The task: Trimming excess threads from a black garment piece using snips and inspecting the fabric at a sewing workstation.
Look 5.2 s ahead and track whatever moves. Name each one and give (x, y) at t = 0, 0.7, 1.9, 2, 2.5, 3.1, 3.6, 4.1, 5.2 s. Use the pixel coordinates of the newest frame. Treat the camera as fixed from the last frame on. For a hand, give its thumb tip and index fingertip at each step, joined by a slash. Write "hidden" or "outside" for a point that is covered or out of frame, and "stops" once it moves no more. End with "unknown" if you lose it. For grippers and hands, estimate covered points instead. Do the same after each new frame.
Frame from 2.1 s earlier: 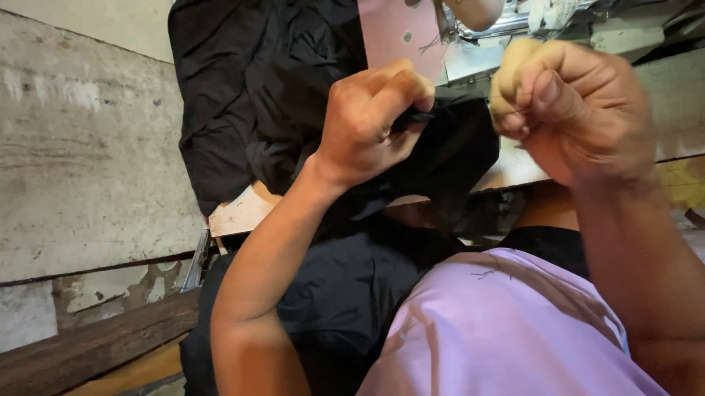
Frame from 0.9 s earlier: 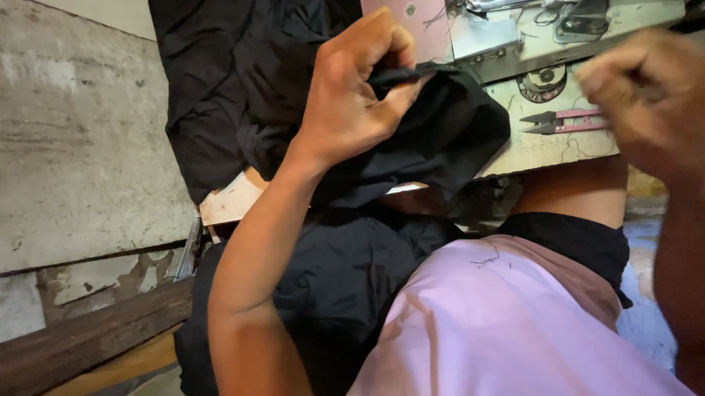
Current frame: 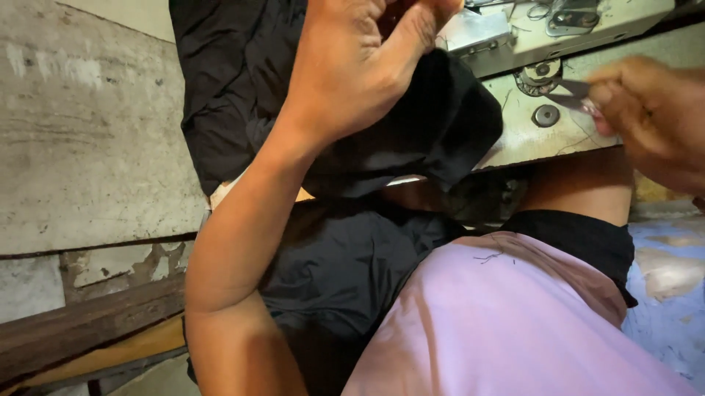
black garment piece: (408, 134) (408, 134) (408, 134) (408, 134) (408, 134) (408, 134) (408, 134) (418, 122) (386, 130)
pink thread snips: (586, 100) (526, 84) (545, 61) (536, 64) (533, 69) (542, 64) (549, 48) (561, 108) hidden
left hand: outside/(446, 22) (473, 78)/(467, 94) unknown
right hand: (599, 86)/(584, 92) (477, 101)/(468, 93) (527, 73)/(520, 47) (524, 74)/(517, 59) (506, 73)/(498, 65) (517, 75)/(515, 61) (527, 56)/(535, 57) (550, 75)/(543, 74) (453, 91)/(445, 61)

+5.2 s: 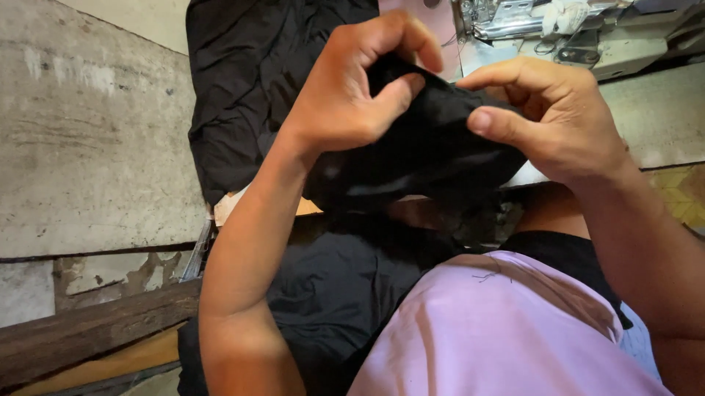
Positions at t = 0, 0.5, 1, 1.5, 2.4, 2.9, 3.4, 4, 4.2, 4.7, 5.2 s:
black garment piece: (408, 148) (418, 135) (428, 131) (424, 129) (414, 94) (415, 86) (426, 90) (438, 106) (442, 118) (410, 91) (449, 93)
left hand: (414, 75)/(426, 69) (426, 39)/(426, 52) (433, 43)/(434, 54) (437, 22)/(433, 33) unknown
right hand: (473, 115)/(464, 88) (475, 80)/(479, 97) (547, 22)/(525, 37) (479, 111)/(487, 139) (488, 92)/(492, 119) (482, 82)/(489, 116) (482, 83)/(506, 122) (474, 115)/(489, 144) (477, 116)/(504, 145) (499, 110)/(479, 105) (481, 125)/(479, 121)

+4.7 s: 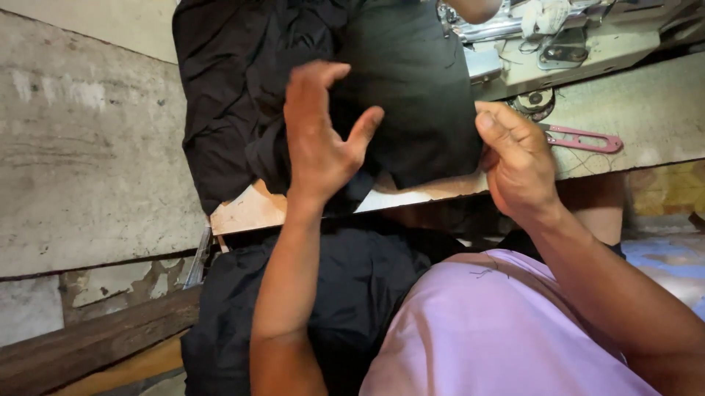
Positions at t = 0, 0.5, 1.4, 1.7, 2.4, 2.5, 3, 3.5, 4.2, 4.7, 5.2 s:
black garment piece: (391, 99) (428, 102) (374, 47) (350, 97) (421, 118) (424, 118) (416, 125) (420, 121) (432, 112) (380, 92) (357, 115)
left hand: (371, 108)/(357, 93) (409, 71)/(415, 56) (423, 98)/(427, 92) (468, 68)/(477, 80) (408, 77)/(416, 85) (412, 86)/(425, 82) (399, 76)/(399, 91) (412, 78)/(418, 84) (419, 82)/(433, 43) (377, 151)/(350, 116) (237, 68)/(247, 74)
right hand: (482, 116)/(463, 110) (464, 132)/(463, 126) (470, 124)/(459, 125) (478, 126)/(472, 127) (471, 132)/(462, 112) (474, 131)/(460, 112) (479, 129)/(462, 108) (475, 142)/(456, 141) (470, 134)/(495, 164) (468, 91)/(464, 118) (476, 136)/(475, 148)

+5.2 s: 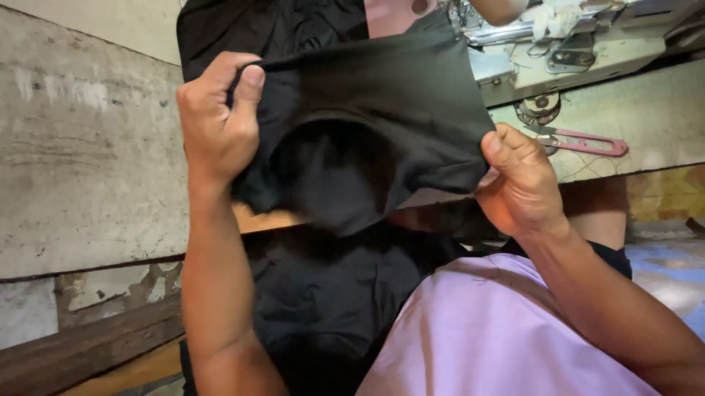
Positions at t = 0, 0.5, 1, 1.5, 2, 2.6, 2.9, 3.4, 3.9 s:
black garment piece: (369, 116) (375, 115) (380, 113) (346, 111) (423, 105) (375, 89) (375, 94) (362, 78) (435, 93)
left hand: (252, 67)/(261, 74) (278, 59)/(284, 62) (286, 64)/(294, 62) (447, 125)/(466, 88) (422, 49)/(431, 18) (572, 334)/(582, 322) unknown
right hand: (486, 139)/(485, 151) (482, 160)/(468, 155) (490, 151)/(486, 177) (480, 182)/(481, 199) (473, 105)/(469, 126) (488, 115)/(476, 115) (477, 138)/(471, 131) (479, 153)/(485, 168) (474, 120)/(480, 137)

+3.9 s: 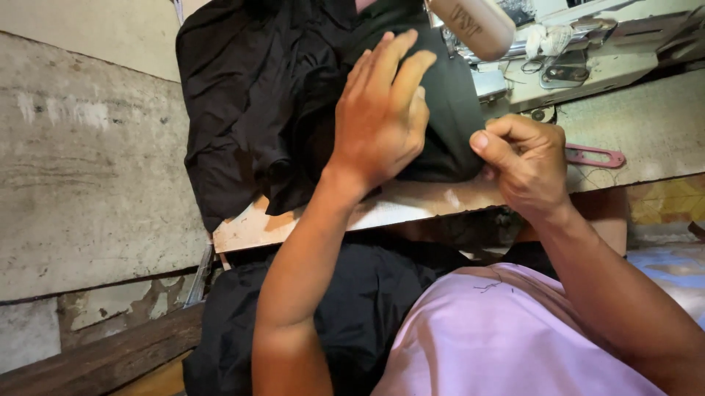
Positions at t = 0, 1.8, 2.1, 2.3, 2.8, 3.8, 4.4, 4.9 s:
black garment piece: (435, 110) (364, 122) (371, 124) (375, 143) (374, 142) (391, 143) (425, 155) (411, 121)
pink thread snips: (586, 156) (586, 156) (586, 156) (546, 156) (567, 162) (469, 119) (543, 74) (488, 110)
left hand: (412, 97)/(429, 60) (375, 53)/(370, 51) (340, 91)/(337, 80) (362, 96)/(357, 102) (371, 94)/(358, 106) (384, 105)/(376, 114) (421, 140)/(471, 130) (445, 127)/(464, 68)

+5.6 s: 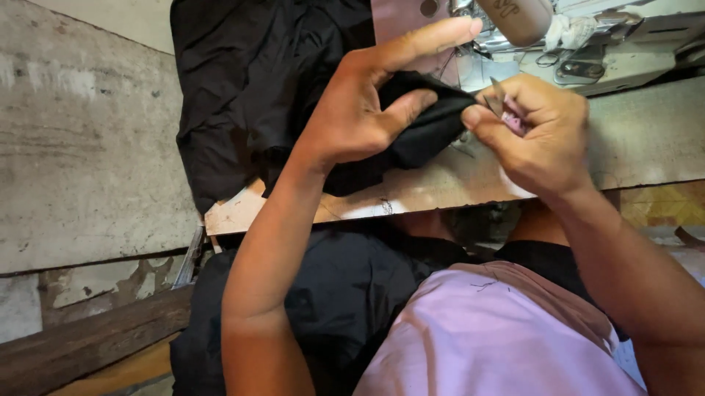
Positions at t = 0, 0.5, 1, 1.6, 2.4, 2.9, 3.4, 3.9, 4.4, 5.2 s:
black garment piece: (424, 132) (425, 139) (424, 138) (425, 127) (430, 138) (433, 149) (437, 146) (442, 148) (455, 132) (446, 141)
pink thread snips: (509, 113) (476, 96) (522, 100) (518, 119) (512, 89) (478, 95) (503, 101) (507, 97) (550, 71) (536, 61)
left hand: (432, 92)/(470, 34) (438, 102)/(476, 35) (447, 99)/(473, 25) (420, 77)/(415, 83) (442, 92)/(468, 59) (453, 112)/(477, 58) (450, 109)/(463, 36) (453, 103)/(469, 57) (456, 120)/(474, 88) (443, 130)/(481, 88)
right hand: (467, 110)/(477, 113) (469, 98)/(471, 76) (475, 98)/(490, 63) (467, 111)/(478, 95) (499, 99)/(496, 84) (488, 103)/(480, 111) (463, 91)/(478, 91) (465, 83)/(473, 96) (492, 82)/(511, 99) (524, 74)/(509, 91)

